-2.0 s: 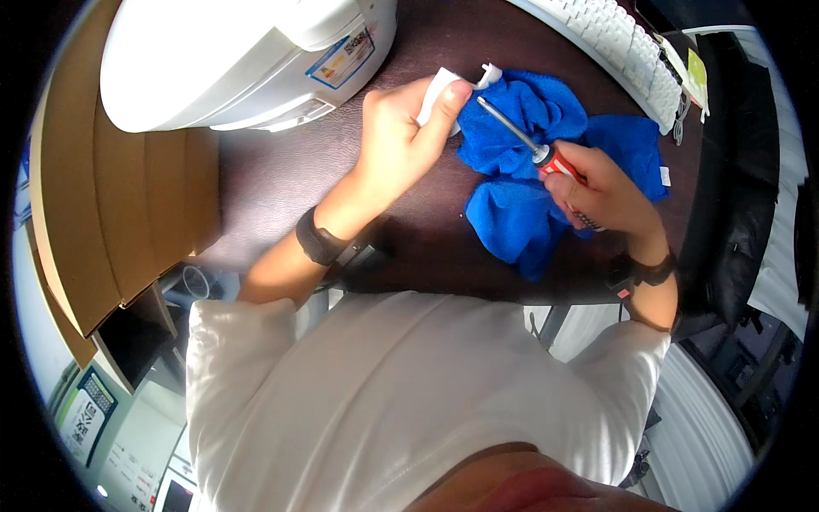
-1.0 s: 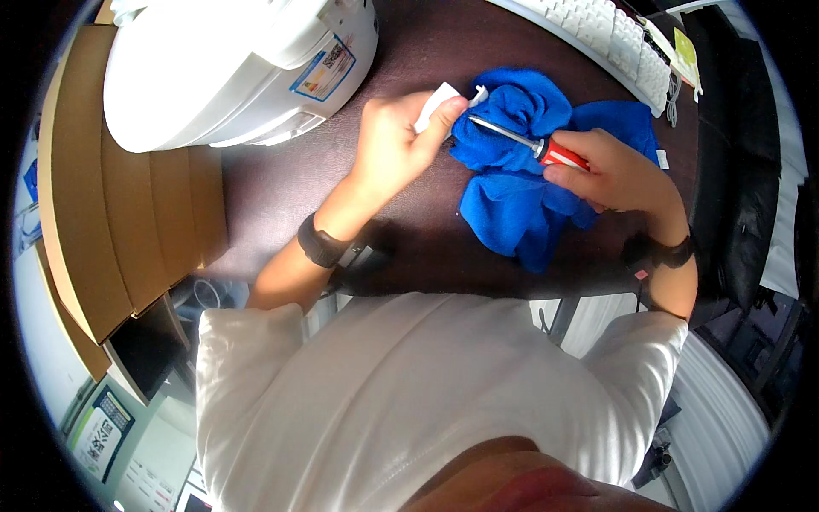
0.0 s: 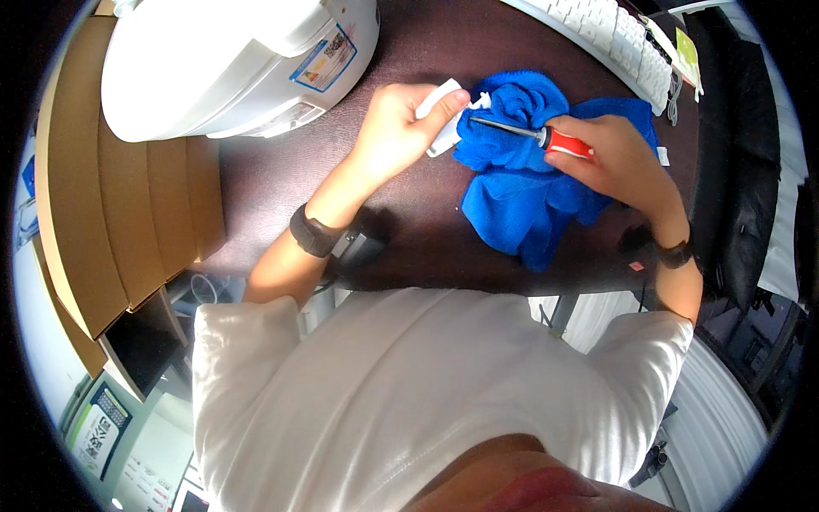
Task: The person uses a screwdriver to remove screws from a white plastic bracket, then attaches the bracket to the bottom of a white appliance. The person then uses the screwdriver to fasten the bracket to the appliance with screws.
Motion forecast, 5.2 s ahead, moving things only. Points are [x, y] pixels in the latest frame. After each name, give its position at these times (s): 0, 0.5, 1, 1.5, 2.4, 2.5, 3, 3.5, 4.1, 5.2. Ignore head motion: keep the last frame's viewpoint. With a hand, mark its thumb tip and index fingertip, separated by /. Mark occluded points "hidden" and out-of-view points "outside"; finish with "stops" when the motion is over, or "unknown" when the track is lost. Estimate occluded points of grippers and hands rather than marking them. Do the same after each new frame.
screwdriver with stars-and-stripes handle: [553, 140] [529, 151] [546, 152] [555, 164] [526, 162] [532, 160] [543, 164] [573, 178] [543, 171] [540, 168]
white plastic bracket: [450, 115] [445, 91] [445, 117] [451, 129] [446, 111] [447, 111] [441, 102] [464, 120] [453, 115] [450, 118]
left hand: [467, 98]/[457, 121] [461, 84]/[445, 105] [464, 96]/[455, 118] [475, 117]/[457, 131] [449, 88]/[459, 104] [451, 90]/[462, 108] [436, 77]/[456, 96] [479, 112]/[471, 122] [463, 99]/[464, 110] [461, 103]/[461, 112]
right hand: [553, 159]/[559, 141] [521, 165]/[544, 160] [544, 176]/[560, 172] [554, 181]/[575, 166] [510, 174]/[534, 169] [517, 175]/[542, 170] [530, 181]/[548, 170] [564, 197]/[590, 184] [539, 181]/[545, 200] [536, 183]/[546, 198]

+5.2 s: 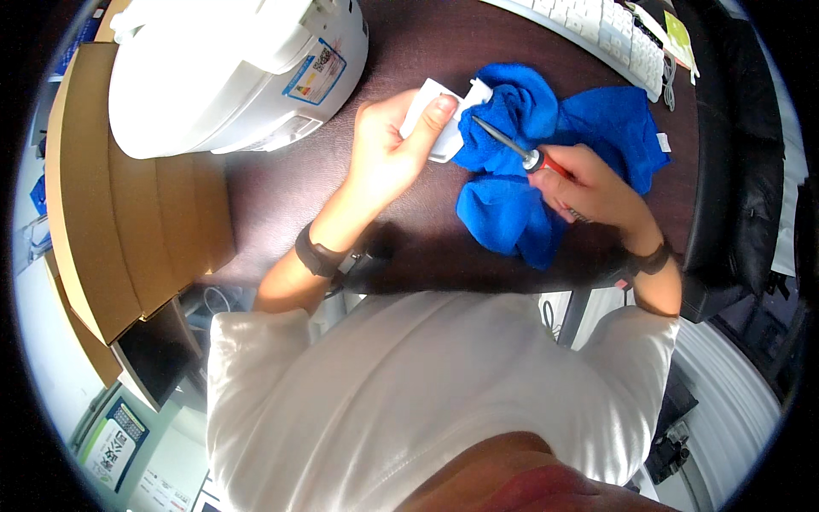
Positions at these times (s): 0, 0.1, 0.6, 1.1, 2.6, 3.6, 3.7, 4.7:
screwdriver with stars-and-stripes handle: [539, 163] [531, 167] [540, 171] [557, 161] [546, 160] [617, 106] [609, 104] [612, 96]
white plastic bracket: [444, 119] [443, 114] [432, 101] [439, 107] [435, 97] [439, 98] [436, 93] [424, 86]
blue cloth: [540, 150] [540, 148] [534, 149] [533, 153] [533, 150] [561, 168] stops
left hand: [453, 104]/[456, 113] [449, 99]/[454, 110] [413, 73]/[440, 90] [442, 94]/[451, 102] [411, 73]/[438, 86] [410, 70]/[436, 73] [405, 65]/[429, 68] [409, 60]/[424, 67]
right hand: [535, 178]/[547, 192] [526, 175]/[534, 195] [535, 176]/[541, 195] [546, 180]/[572, 176] [563, 150]/[535, 192] [612, 115]/[629, 110] [612, 113]/[627, 101] [487, 136]/[498, 115]

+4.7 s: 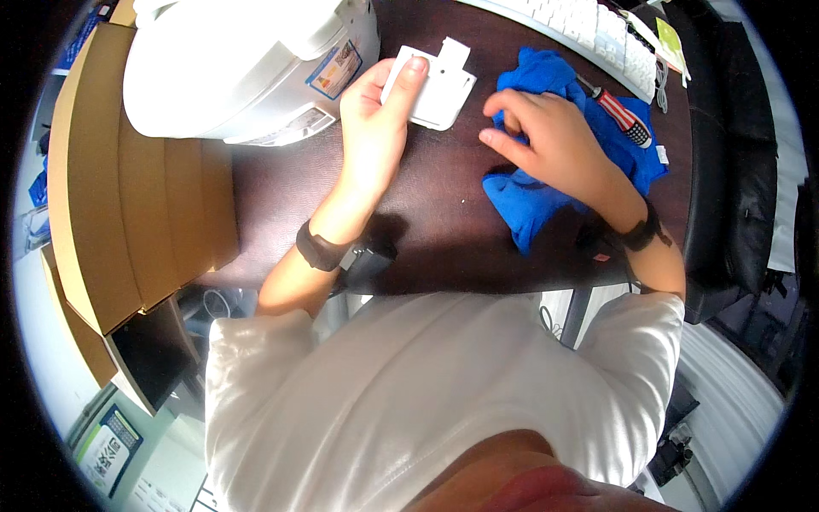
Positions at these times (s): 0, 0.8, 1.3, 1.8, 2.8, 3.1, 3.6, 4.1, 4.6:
white plastic bracket: [431, 87] [393, 55] [352, 9] [351, 5] [349, 12] [323, 31] [334, 41] stops
left hand: [417, 63]/[430, 71] [381, 87]/[367, 68] [327, 58]/outside [368, 27]/outside [358, 26]/outside [323, 22]/outside [351, 13]/outside [359, 15]/outside [362, 13]/outside
right hand: [490, 137]/[500, 116] [420, 45]/[402, 6] [368, 9]/outside [367, 9]/outside [349, 31]/outside [324, 33]/outside [416, 35]/[423, 24] [475, 134]/[489, 120] [476, 90]/[482, 86]

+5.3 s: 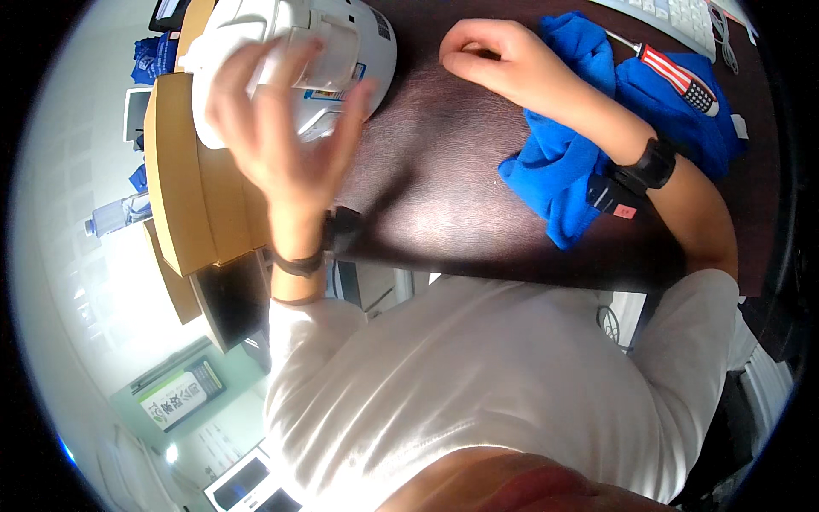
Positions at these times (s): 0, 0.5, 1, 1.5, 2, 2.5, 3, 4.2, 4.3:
screwdriver with stars-and-stripes handle: [649, 56] [649, 56] [649, 56] [663, 60] [677, 101] [597, 106] [566, 106] stops
small metal screw: hidden [432, 65] [447, 85] [461, 74] [477, 75] [482, 79] [489, 81] stops
left hand: [367, 80]/[313, 34] [430, 82]/[422, 66] [444, 88]/[444, 83] [441, 72]/[453, 75] [453, 76]/[464, 75] [456, 81]/[469, 78] [459, 82]/[472, 78] stops
right hand: [447, 59]/[442, 57] [439, 66]/[427, 75] [506, 59]/[513, 47] [680, 84]/[687, 63] [705, 133]/[715, 104] [633, 140]/[644, 97] [596, 134]/[604, 101] [591, 136]/[604, 117] [590, 137]/[603, 117]

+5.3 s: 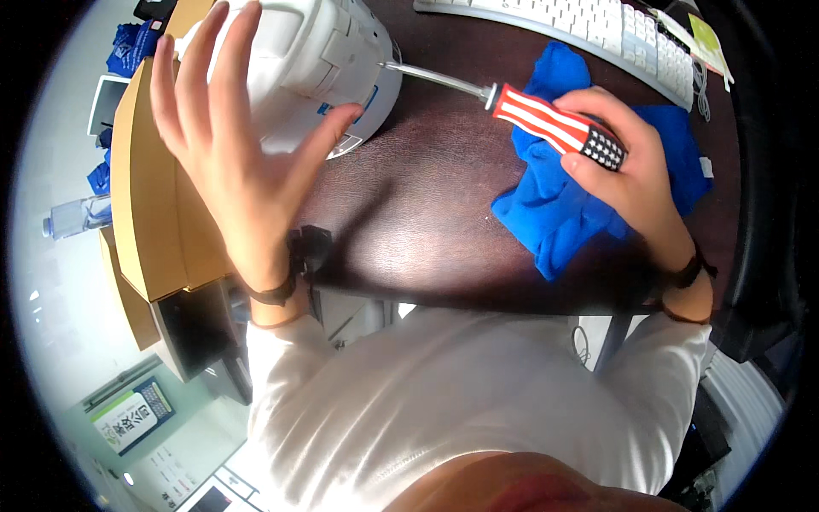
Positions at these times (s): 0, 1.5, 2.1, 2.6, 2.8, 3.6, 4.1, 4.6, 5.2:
screwdriver with stars-and-stripes handle: [512, 105] [468, 104] [467, 98] [469, 91] [469, 100] [466, 98] [461, 96] [466, 84] [465, 101]
small metal screw: [385, 64] [356, 61] [351, 61] [353, 60] [356, 60] [358, 59] [358, 59] [355, 60] [357, 67]
left hand: [366, 109]/[296, 12] [343, 73]/outside [348, 70]/outside [345, 71]/outside [344, 72]/outside [356, 59]/outside [354, 64]/outside [300, 10]/outside [295, 9]/[268, 11]
right hand: [567, 160]/[562, 111] [583, 160]/[552, 134] [600, 101]/[541, 114] [578, 123]/[559, 142] [578, 136]/[551, 149] [545, 147]/[545, 139] [556, 103]/[531, 172] [535, 150]/[559, 96] [525, 152]/[540, 121]

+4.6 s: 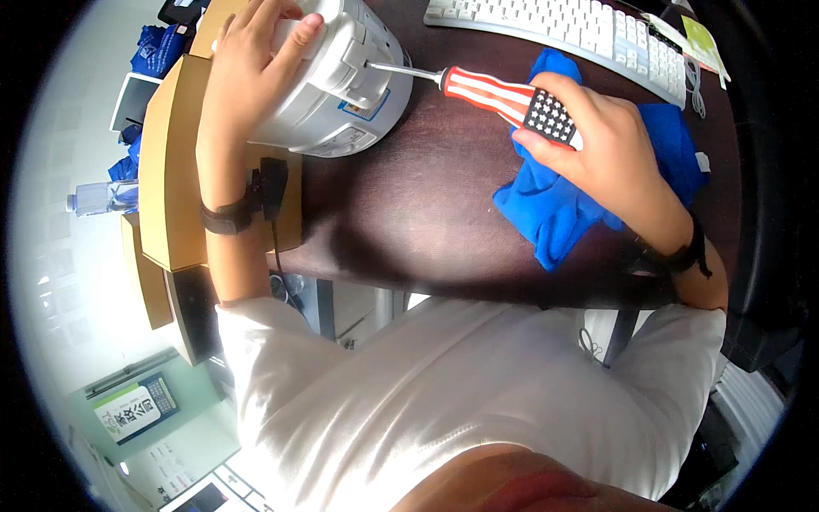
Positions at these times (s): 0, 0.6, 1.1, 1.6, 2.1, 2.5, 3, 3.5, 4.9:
screwdriver with stars-and-stripes handle: [461, 83] [461, 98] [462, 86] [454, 98] [462, 90] [458, 90] [459, 87] [459, 92] [477, 76]
left hand: [325, 23]/[305, 5] [320, 22]/[297, 23] [343, 41]/[300, 7] [346, 39]/[301, 13] [350, 37]/[302, 17] [352, 42]/[302, 17] [351, 44]/[299, 13] [348, 42]/[302, 9] [291, 8]/[284, 14]
right hand: [523, 137]/[540, 89] [512, 138]/[527, 113] [542, 122]/[544, 122] [523, 164]/[548, 120] [542, 140]/[556, 114] [558, 106]/[545, 165] [565, 103]/[544, 164] [551, 109]/[527, 146] [531, 127]/[542, 79]

